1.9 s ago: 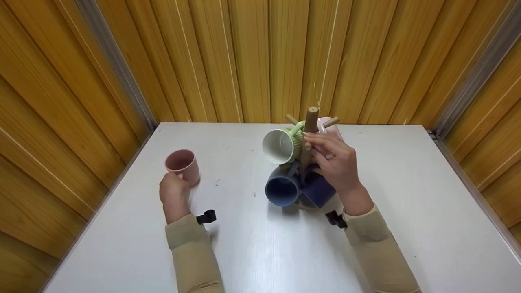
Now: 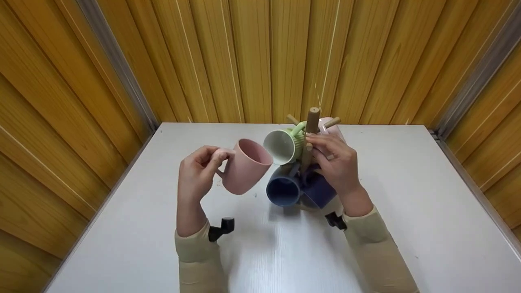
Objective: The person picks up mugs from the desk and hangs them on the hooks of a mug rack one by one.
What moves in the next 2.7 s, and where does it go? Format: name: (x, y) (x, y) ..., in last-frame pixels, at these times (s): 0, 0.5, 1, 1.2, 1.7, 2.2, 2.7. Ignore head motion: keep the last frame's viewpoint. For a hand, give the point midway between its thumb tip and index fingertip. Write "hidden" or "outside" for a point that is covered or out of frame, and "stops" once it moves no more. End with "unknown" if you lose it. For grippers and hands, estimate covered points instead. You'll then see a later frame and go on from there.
dusty pink smooth mug: (246, 166) (280, 181) (293, 189) (298, 196) (319, 180) (319, 169) (315, 169)
left hand: (231, 155) (271, 168) (287, 177) (294, 180) (296, 179) (302, 181) (298, 178)
right hand: (312, 146) (313, 146) (310, 184) (305, 199) (327, 181) (330, 162) (324, 163)

